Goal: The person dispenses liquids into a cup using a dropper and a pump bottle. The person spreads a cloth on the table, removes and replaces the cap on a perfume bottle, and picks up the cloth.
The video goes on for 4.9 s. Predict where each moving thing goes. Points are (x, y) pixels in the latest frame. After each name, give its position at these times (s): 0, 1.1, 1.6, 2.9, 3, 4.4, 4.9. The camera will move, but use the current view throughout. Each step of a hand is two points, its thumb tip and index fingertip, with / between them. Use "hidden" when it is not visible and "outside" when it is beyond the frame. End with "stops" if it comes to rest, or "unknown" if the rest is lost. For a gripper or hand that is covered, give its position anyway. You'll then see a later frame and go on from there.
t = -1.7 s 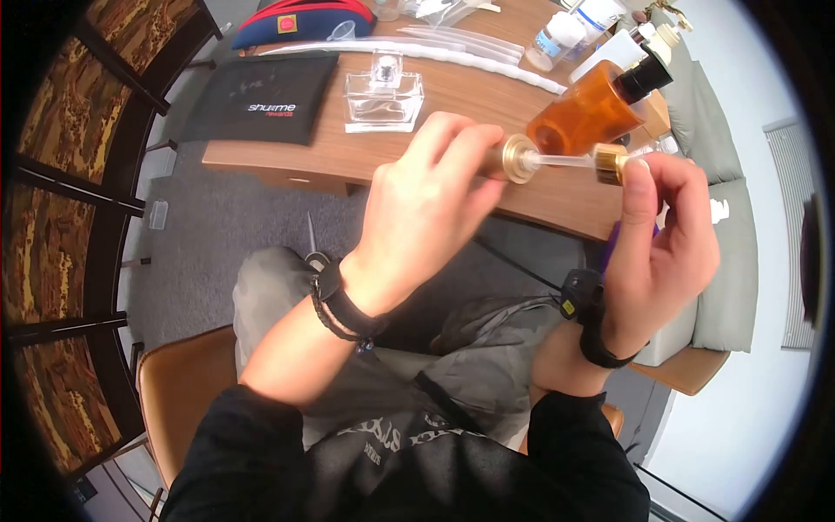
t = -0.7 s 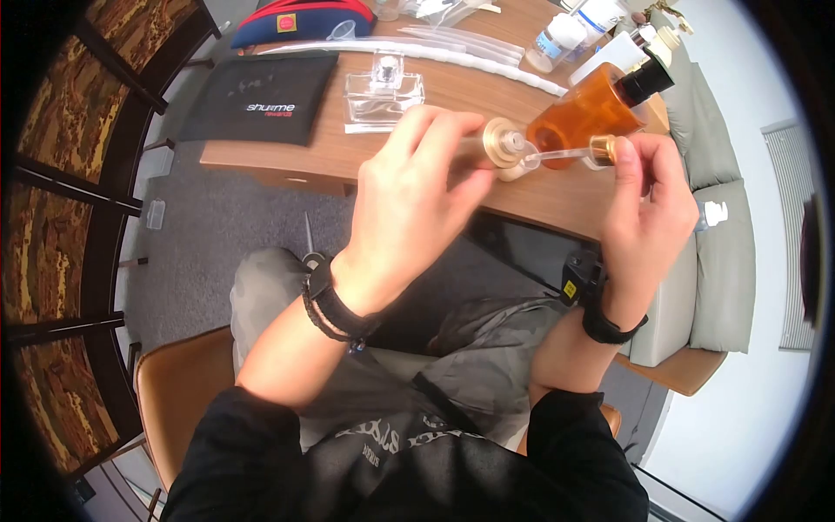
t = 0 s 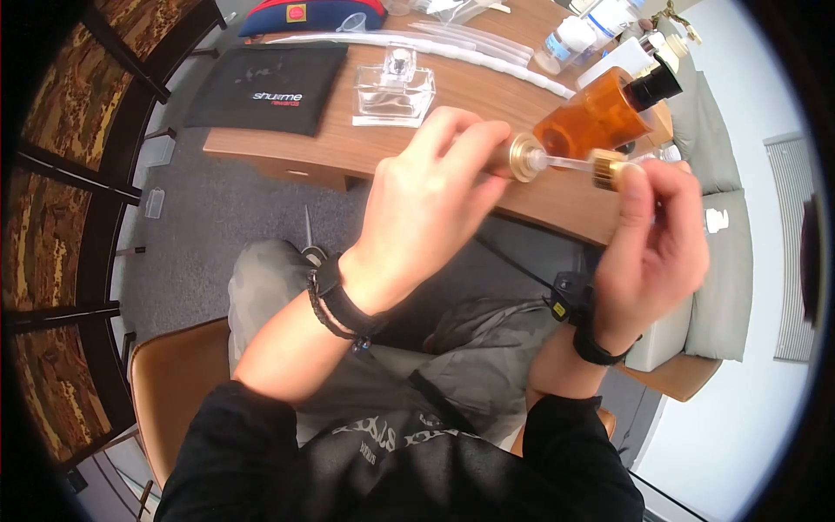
glass dropper with gold cap: (598, 167) (604, 155) (659, 178) (613, 155) (598, 156) (663, 184) (604, 161)
right hand: (625, 167)/(630, 171) (637, 149)/(639, 159) (691, 183)/(685, 182) (650, 151)/(649, 160) (626, 147)/(630, 160) (698, 196)/(692, 191) (637, 155)/(638, 165)

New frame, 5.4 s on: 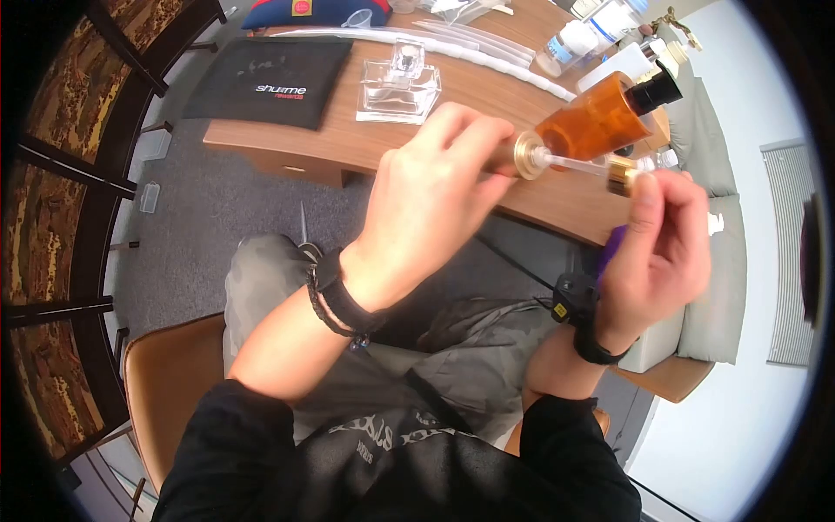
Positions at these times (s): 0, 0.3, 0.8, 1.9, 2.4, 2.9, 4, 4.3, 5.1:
glass dropper with gold cap: (612, 172) (543, 157) (655, 176) (641, 194) (596, 181) (548, 159) (666, 192) (589, 179) (657, 181)
right hand: (644, 177)/(641, 181) (566, 157)/(572, 161) (689, 186)/(684, 185) (682, 201)/(678, 201) (634, 181)/(636, 181) (573, 156)/(578, 157) (699, 197)/(692, 193) (621, 177)/(624, 182) (695, 196)/(685, 188)

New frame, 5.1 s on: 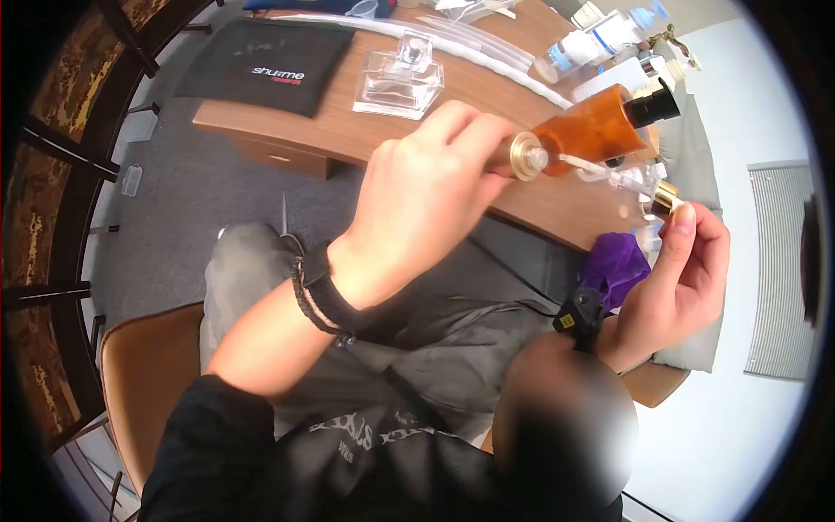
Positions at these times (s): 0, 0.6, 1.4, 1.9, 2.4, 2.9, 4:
gold bottle: (510, 155) (497, 153) (503, 138) (516, 141) (526, 149) (533, 150) hidden
glass dropper with gold cap: (651, 193) (609, 168) (656, 197) (662, 208) (664, 214) (669, 222) (653, 202)
left hand: (491, 176)/(501, 136) (497, 169)/(503, 133) (503, 159)/(533, 130) (506, 159)/(544, 142) (514, 159)/(539, 157) (525, 158)/(549, 158) (549, 160)/(569, 156)
right hand: (687, 210)/(678, 202) (636, 167)/(636, 177) (674, 197)/(673, 207) (682, 206)/(676, 216) (682, 210)/(677, 219) (685, 220)/(680, 225) (668, 198)/(666, 204)

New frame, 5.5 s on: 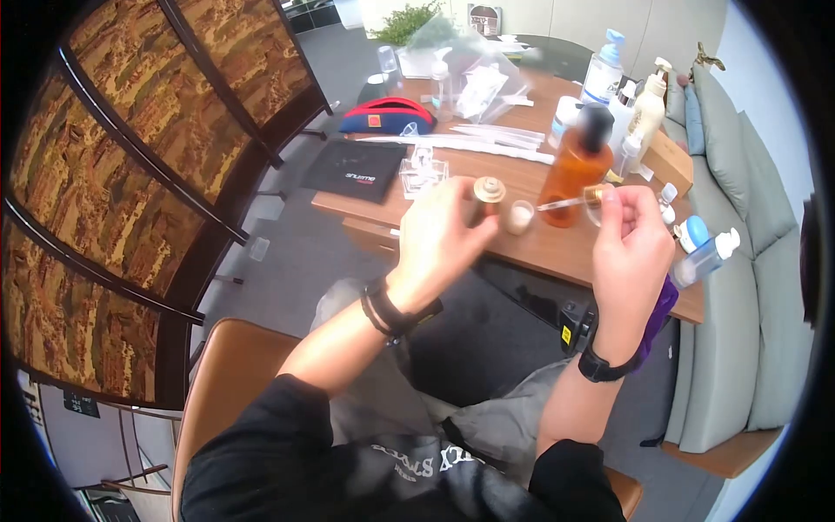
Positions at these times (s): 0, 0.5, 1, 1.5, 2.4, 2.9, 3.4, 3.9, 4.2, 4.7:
gold bottle: (485, 202) (496, 176) stops
glass dropper with gold cap: (584, 200) (578, 196) (570, 199) (629, 205) (743, 284) (740, 278) (737, 274) (671, 231) (576, 195) (540, 202)
purple cloth: (660, 311) (660, 311) (660, 311) (660, 311) (644, 310) (636, 312) (634, 310) (624, 286) stops
left hand: (490, 220)/(474, 190) (500, 195)/(484, 167) (488, 220)/(474, 184) (552, 321)/(585, 307) (611, 333)/(614, 328) (605, 330)/(607, 329) (599, 342)/(603, 336) (551, 305)/(559, 280) (490, 218)/(485, 196) (488, 233)/(476, 217)
right hand: (609, 192)/(612, 200) (602, 190)/(605, 195) (592, 193)/(597, 201) (661, 211)/(665, 217) (757, 298)/(749, 301) (755, 292)/(748, 293) (753, 286)/(745, 289) (699, 243)/(694, 241) (602, 194)/(603, 196) (554, 191)/(560, 198)

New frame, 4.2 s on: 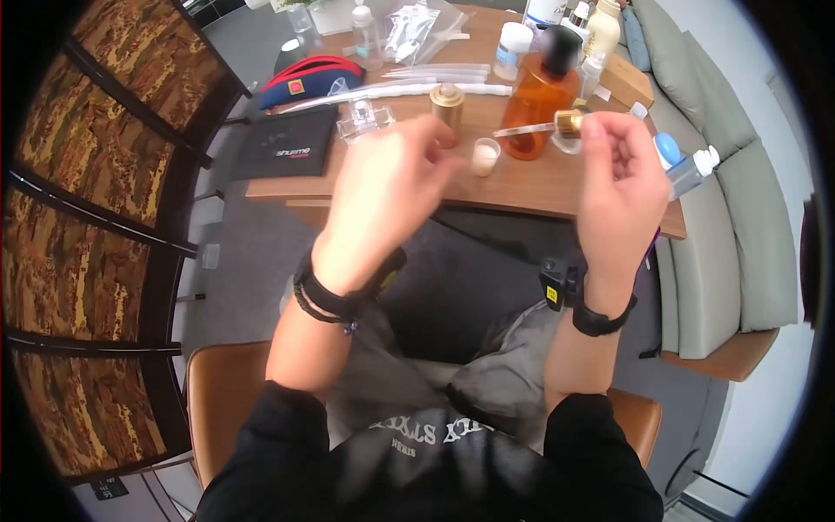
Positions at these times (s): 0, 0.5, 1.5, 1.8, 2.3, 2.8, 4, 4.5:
glass dropper with gold cap: (557, 125) (514, 139) stops
left hand: (456, 165)/(446, 142) (455, 182)/(438, 167) (450, 196)/(437, 173) (430, 181)/(437, 193) (419, 188)/(425, 210) (409, 185)/(386, 146) (390, 188)/(312, 161) (396, 175)/(317, 147)
right hand: (591, 122)/(590, 124) (527, 123)/(533, 131) (535, 114)/(548, 137) (551, 111)/(558, 128) (670, 127)/(668, 125) (720, 173)/(699, 129) (657, 133)/(698, 143) (576, 109)/(595, 84)

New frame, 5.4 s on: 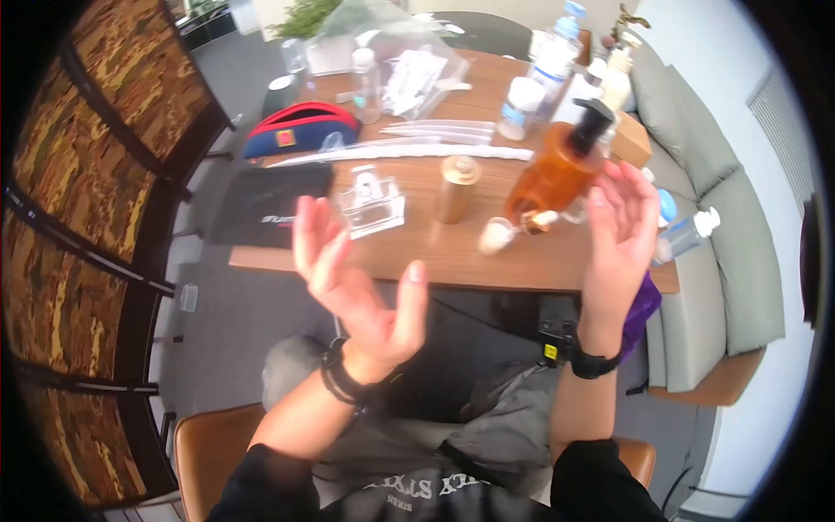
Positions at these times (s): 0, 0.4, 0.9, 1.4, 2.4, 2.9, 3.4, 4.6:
left hand: (414, 265)/(339, 229) (413, 265)/(347, 230) (422, 266)/(366, 232) (418, 266)/(369, 231) (396, 252)/(334, 215) (399, 253)/(336, 217) unknown
right hand: (594, 195)/(621, 165) (625, 201)/(638, 187) (567, 219)/(582, 222) (541, 201)/(561, 251) (535, 203)/(552, 242) (552, 207)/(559, 238) stops

